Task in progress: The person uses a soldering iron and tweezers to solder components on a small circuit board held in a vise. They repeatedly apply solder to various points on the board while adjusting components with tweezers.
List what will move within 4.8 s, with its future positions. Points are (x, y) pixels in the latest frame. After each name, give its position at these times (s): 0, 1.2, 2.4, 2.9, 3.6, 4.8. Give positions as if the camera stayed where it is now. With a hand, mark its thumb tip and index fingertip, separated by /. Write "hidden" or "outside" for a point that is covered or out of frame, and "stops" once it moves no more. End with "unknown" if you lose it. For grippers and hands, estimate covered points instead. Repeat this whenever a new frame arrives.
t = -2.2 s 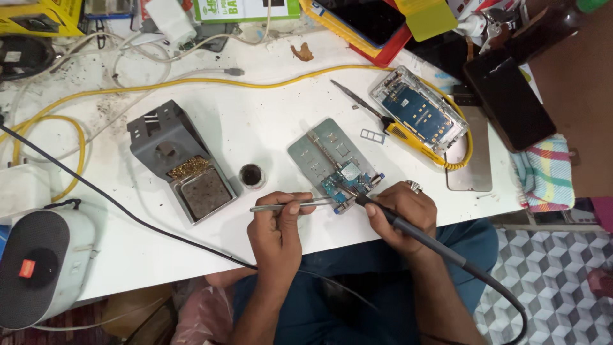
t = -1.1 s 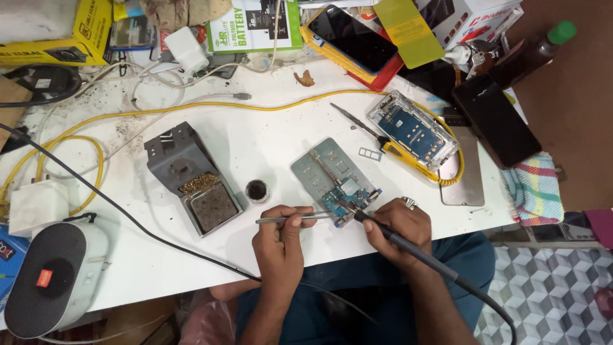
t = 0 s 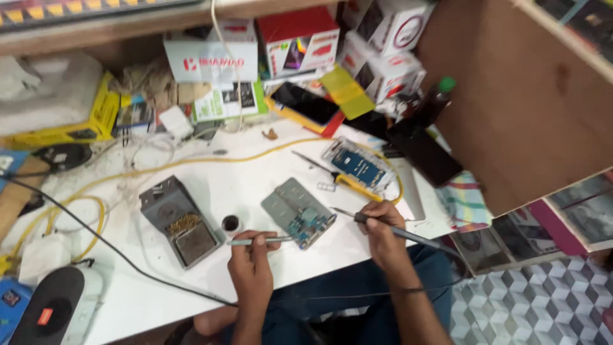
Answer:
black and grey soldering iron: (391, 229) (379, 230) (385, 244) (380, 243) (369, 243) (368, 249)
metal tweezers: (261, 241) (245, 234) hidden hidden (259, 246) (264, 253)
grey metal vise with blue circuit board: (298, 212) (298, 212) (305, 213) (296, 219) (286, 224) (286, 224)
left hand: (260, 237)/(261, 236) (250, 245)/(255, 232) (279, 209)/(280, 204) (275, 219)/(273, 215) (267, 245)/(267, 238) (272, 256)/(266, 251)
right hand: (371, 221)/(372, 217) (376, 221)/(363, 215) (375, 232)/(362, 228) (364, 231)/(355, 226) (350, 235)/(343, 219) (338, 248)/(341, 239)

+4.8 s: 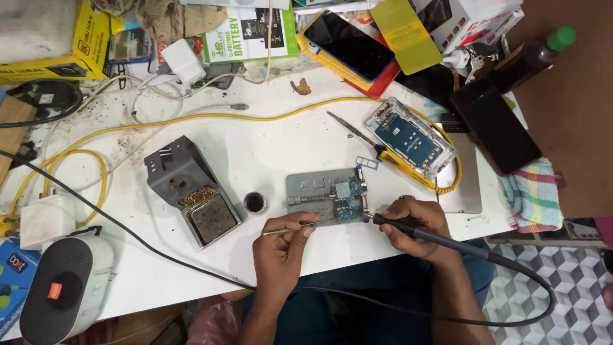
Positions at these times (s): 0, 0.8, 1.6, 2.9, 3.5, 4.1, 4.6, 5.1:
right hand: (385, 227)/(390, 218) (388, 226)/(390, 217) (382, 224)/(387, 221) (380, 225)/(383, 218) (377, 227)/(378, 218) stops

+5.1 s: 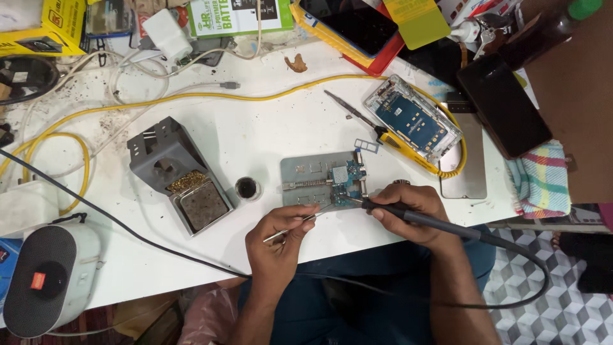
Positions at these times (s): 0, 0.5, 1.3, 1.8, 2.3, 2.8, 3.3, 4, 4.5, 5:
right hand: (376, 213)/(376, 203) (374, 214)/(376, 205) (375, 213)/(377, 204) (377, 214)/(377, 204) (378, 214)/(381, 208) (377, 214)/(380, 208) (379, 212)/(382, 206) (377, 214)/(379, 205) (379, 215)/(384, 210) (382, 217)/(386, 210)

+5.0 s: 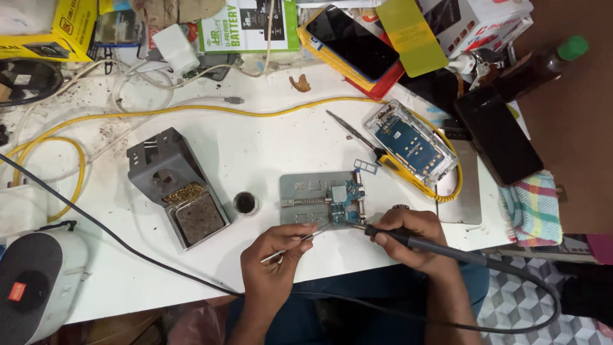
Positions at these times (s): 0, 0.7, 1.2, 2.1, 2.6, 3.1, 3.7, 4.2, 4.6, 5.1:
black and grey soldering iron: (421, 244) (421, 243) (420, 243) (419, 241) (420, 241) (420, 240) (422, 238) (421, 239) (437, 230) (431, 225)
left hand: (306, 241)/(297, 242) (306, 242)/(298, 242) (306, 241)/(298, 242) (305, 241)/(297, 243) (306, 240)/(296, 241) (305, 240)/(296, 240) (306, 240)/(296, 242) (305, 240)/(295, 239) (306, 242)/(297, 239) (305, 238)/(292, 231)
right hand: (379, 237)/(384, 230) (380, 233)/(384, 228) (377, 233)/(382, 229) (378, 232)/(383, 228) (381, 231)/(385, 229) (380, 231)/(383, 227) (382, 226)/(387, 222) (382, 228)/(387, 224) (404, 216)/(410, 206) (398, 220)/(398, 204)

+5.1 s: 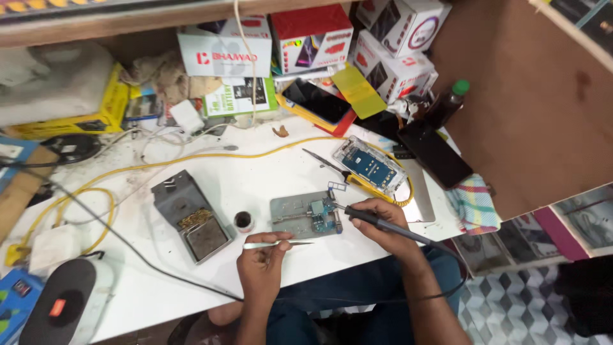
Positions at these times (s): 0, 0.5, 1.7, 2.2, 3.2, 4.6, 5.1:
black and grey soldering iron: (379, 222) (386, 232) (379, 234) (374, 234) (375, 233) (379, 235) (383, 234)
left hand: (285, 244)/(275, 239) (279, 239)/(271, 236) (287, 239)/(280, 237) (289, 241)/(283, 243) stops
right hand: (355, 222)/(353, 210) (354, 230)/(354, 221) (349, 233)/(349, 226) (346, 234)/(347, 226) (344, 236)/(342, 226) (346, 235)/(345, 227) (350, 231)/(351, 226)

